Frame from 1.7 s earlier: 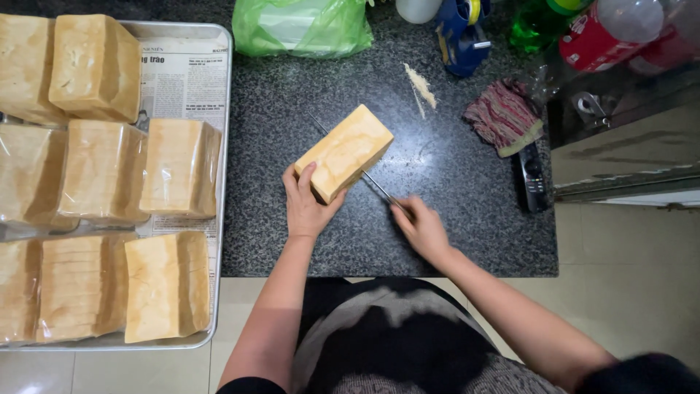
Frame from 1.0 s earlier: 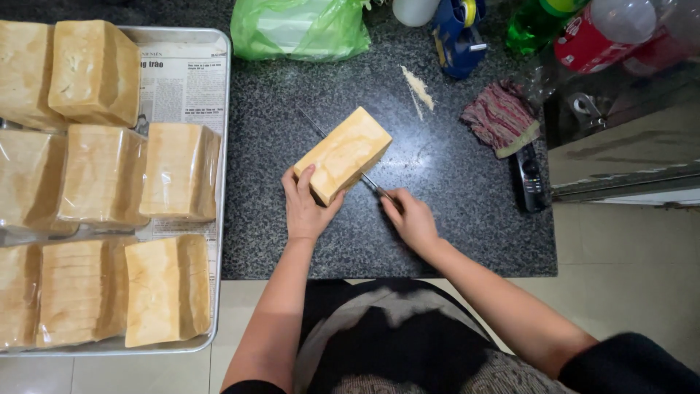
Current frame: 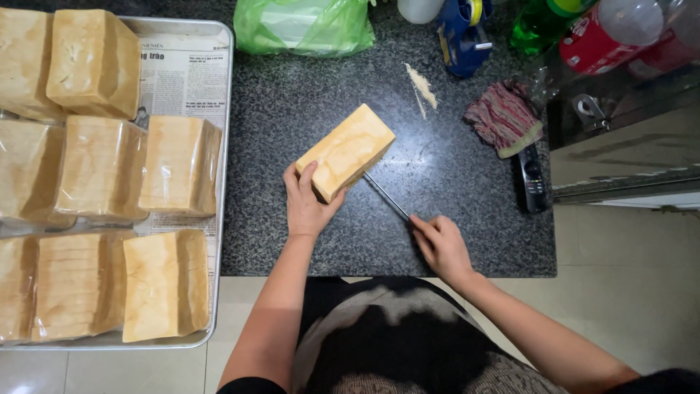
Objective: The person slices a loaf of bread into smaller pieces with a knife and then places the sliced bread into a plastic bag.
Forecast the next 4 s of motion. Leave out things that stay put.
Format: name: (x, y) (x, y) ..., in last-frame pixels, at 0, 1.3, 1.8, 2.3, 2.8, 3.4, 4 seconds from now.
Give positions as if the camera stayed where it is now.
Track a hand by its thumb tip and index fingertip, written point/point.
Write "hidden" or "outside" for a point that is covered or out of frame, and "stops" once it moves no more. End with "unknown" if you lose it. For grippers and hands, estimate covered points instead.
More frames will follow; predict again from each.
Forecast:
long bread knife: (387, 198) (413, 131) (407, 138) (370, 177) (374, 185) (381, 190) (385, 194)
left hand: (343, 191)/(312, 163) (345, 192)/(307, 159) (355, 175)/(317, 131) (354, 174)/(323, 134) stops
right hand: (415, 235)/(411, 219) (427, 190)/(434, 170) (430, 191)/(432, 176) (404, 222)/(402, 203) (410, 229)/(408, 208) (415, 234)/(413, 214) (416, 236)/(416, 218)

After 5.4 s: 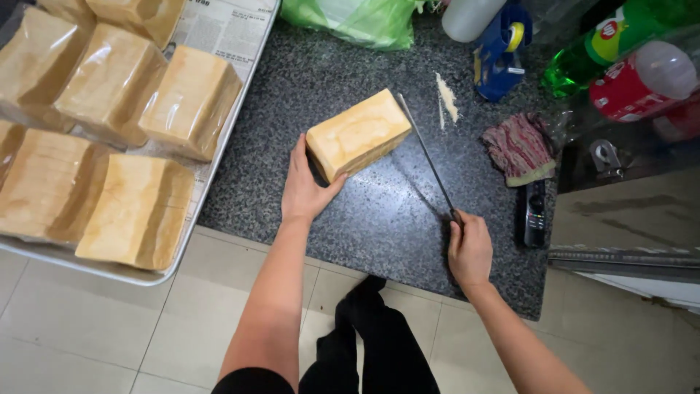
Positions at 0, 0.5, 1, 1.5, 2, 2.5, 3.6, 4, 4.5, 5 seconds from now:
long bread knife: (431, 165) (432, 172) (378, 161) (375, 172) (361, 151) (374, 176) (382, 192) (367, 167) (364, 170) (376, 189)
left hand: (345, 177)/(300, 134) (348, 180)/(301, 135) (342, 177)/(327, 149) (339, 175)/(323, 145) (339, 177)/(324, 146) (341, 176)/(324, 145) (340, 177)/(324, 144) (340, 177)/(323, 145) (340, 177)/(314, 141) (340, 177)/(315, 141)
right hand: (453, 223)/(458, 214) (455, 227)/(458, 215) (401, 222)/(406, 197) (406, 233)/(406, 209) (383, 195)/(380, 173) (399, 226)/(397, 203) (408, 246)/(407, 225) (381, 197)/(379, 176) (380, 201)/(382, 186) (396, 227)/(398, 212)

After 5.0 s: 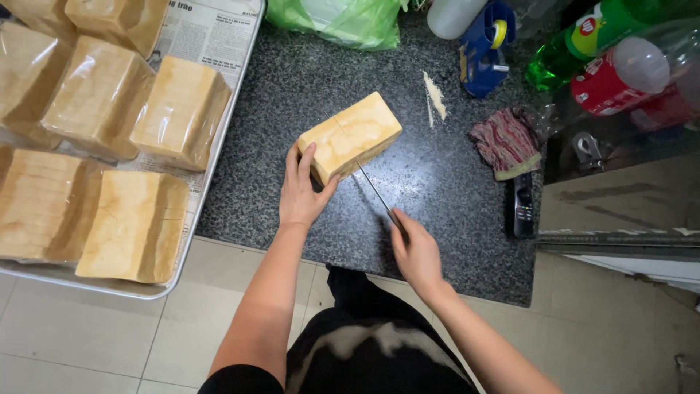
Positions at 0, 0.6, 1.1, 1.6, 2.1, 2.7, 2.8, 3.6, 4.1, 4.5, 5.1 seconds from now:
long bread knife: (374, 189) (378, 195) (379, 199) (369, 192) (358, 176) (357, 173) (361, 180) (366, 148) (372, 172) (373, 181) (375, 184)
left hand: (337, 178)/(311, 144) (337, 179)/(310, 144) (337, 180)/(310, 145) (338, 180)/(310, 145) (335, 181)/(310, 146) (336, 183)/(312, 145) (336, 182)/(312, 145) (337, 182)/(308, 144) (339, 183)/(290, 142) (354, 169)/(323, 120) (348, 163)/(322, 116)
right hand: (396, 227)/(397, 212) (403, 239)/(405, 222) (404, 245)/(406, 228) (388, 226)/(386, 207) (372, 203)/(365, 182) (369, 199)/(362, 178) (379, 215)/(372, 194) (398, 215)/(396, 193) (406, 230)/(407, 207) (404, 233)/(405, 212) (412, 242)/(411, 220)

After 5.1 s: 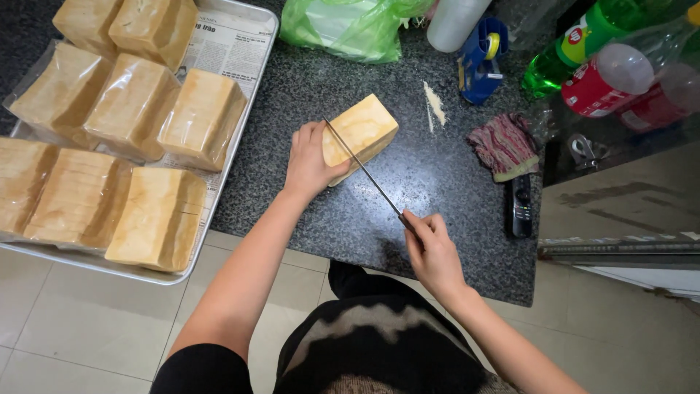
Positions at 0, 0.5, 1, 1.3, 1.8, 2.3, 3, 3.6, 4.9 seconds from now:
long bread knife: (372, 181) (352, 156) (364, 173) (350, 157) (357, 167) (372, 192) (371, 195) (375, 198) (369, 192)
left hand: (347, 164)/(323, 121) (347, 166)/(323, 123) (346, 166)/(323, 124) (345, 167)/(324, 123) (344, 167)/(324, 123) (339, 186)/(297, 137) (333, 188)/(314, 149) (333, 188)/(311, 149) (335, 186)/(293, 142)
right hand: (407, 235)/(406, 214) (371, 189)/(368, 171) (396, 224)/(393, 206) (366, 186)/(365, 167) (373, 193)/(375, 183) (398, 235)/(402, 224) (400, 244)/(402, 230) (398, 240)/(399, 225) (387, 224)/(389, 209)

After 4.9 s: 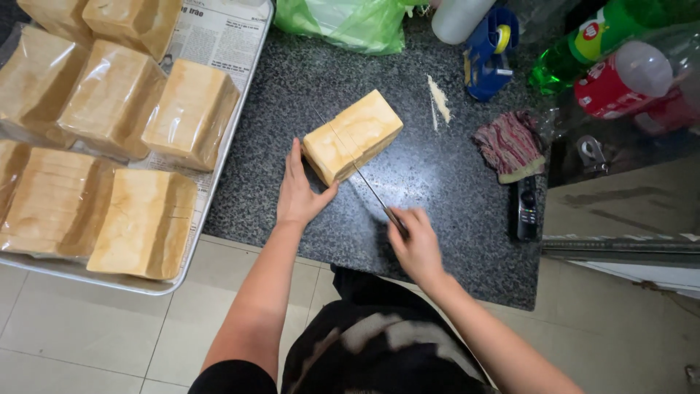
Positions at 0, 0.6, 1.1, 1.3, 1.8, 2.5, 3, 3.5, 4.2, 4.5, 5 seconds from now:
long bread knife: (373, 192) (367, 183) (365, 178) (375, 192) (364, 179) (362, 177) (363, 178) (380, 198) (377, 196) (363, 179) (365, 184)
right hand: (391, 226)/(393, 211) (385, 215)/(385, 198) (376, 199)/(376, 184) (397, 231)/(398, 216) (376, 201)/(376, 185) (376, 201)/(376, 186) (377, 204)/(378, 190) (406, 237)/(406, 223) (400, 232)/(400, 219) (376, 202)/(376, 188) (380, 210)/(379, 194)

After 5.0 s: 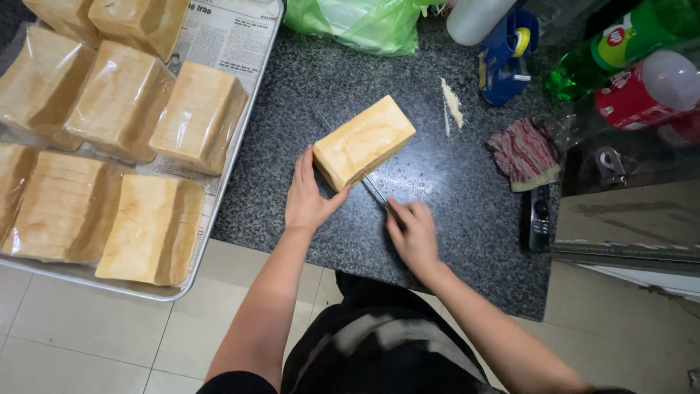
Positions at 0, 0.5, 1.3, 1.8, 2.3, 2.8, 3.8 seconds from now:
long bread knife: (374, 190) (386, 209) (368, 189) (362, 161) (369, 180) (364, 182) (361, 182)
left hand: (347, 188)/(307, 145) (350, 192)/(306, 146) (348, 190)/(307, 146) (349, 194)/(302, 145) (354, 179)/(325, 130) (351, 182)/(324, 133) (350, 183)/(321, 136)
right hand: (389, 217)/(389, 201) (414, 254)/(411, 236) (389, 225)/(384, 206) (393, 222)/(390, 201) (405, 244)/(401, 221) (395, 241)/(390, 217) (389, 230)/(383, 207)

